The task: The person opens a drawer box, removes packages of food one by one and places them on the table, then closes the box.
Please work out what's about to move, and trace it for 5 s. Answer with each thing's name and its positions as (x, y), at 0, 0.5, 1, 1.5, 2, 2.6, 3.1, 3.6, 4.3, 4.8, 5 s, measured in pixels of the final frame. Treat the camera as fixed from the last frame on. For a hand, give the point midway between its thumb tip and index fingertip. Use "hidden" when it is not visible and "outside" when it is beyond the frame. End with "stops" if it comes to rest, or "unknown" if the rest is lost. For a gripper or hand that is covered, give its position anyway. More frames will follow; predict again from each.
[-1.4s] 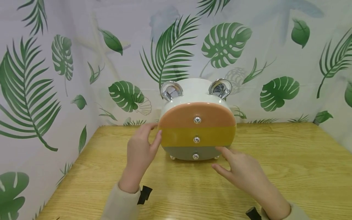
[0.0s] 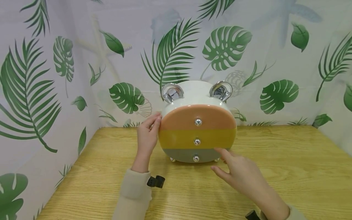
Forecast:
orange drawer with silver knob: (198, 119) (198, 119) (198, 119) (198, 119) (198, 119) (197, 119) (198, 120) (198, 122) (199, 124) stops
right hand: (215, 155) (210, 147) (203, 131) (201, 123) (199, 122) (199, 121) (200, 121) (201, 124) (202, 128) (203, 131) (204, 131)

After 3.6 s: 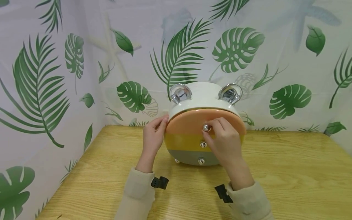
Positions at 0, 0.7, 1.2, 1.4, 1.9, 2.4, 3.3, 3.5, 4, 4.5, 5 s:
orange drawer with silver knob: (206, 124) (206, 127) (207, 128) (207, 129) (207, 131) (208, 132) (208, 136) (209, 137) (209, 138) stops
right hand: (208, 126) (210, 131) (210, 133) (212, 133) (212, 136) (213, 138) (215, 142) (215, 144) (215, 146) (215, 148) (216, 149)

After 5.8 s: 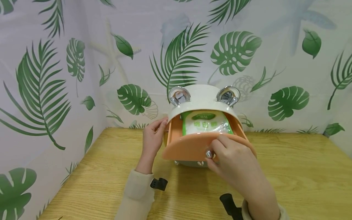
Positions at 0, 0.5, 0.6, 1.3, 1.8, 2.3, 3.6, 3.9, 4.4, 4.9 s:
orange drawer with silver knob: (207, 142) (208, 143) (207, 143) (207, 146) (207, 147) (207, 149) (205, 152) stops
right hand: (214, 152) (214, 154) (214, 155) (215, 158) (217, 159) (216, 162) (210, 170) (208, 169) (217, 159) (238, 154)

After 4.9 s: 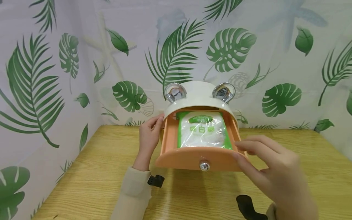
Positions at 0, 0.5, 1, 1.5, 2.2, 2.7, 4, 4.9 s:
green and white sugar bag: (203, 130) (203, 130) (203, 130) (200, 130) (191, 130) (191, 129) (202, 125) (220, 129)
right hand: (233, 149) (226, 141) (223, 130) (225, 136) (213, 142) (207, 131) (216, 115) (232, 112)

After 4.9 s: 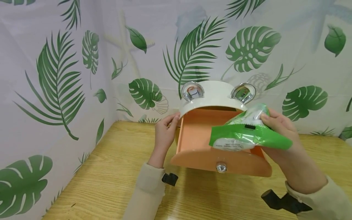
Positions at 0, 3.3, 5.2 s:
green and white sugar bag: (249, 131) (305, 144) (276, 150)
right hand: (255, 114) (309, 127) (275, 138)

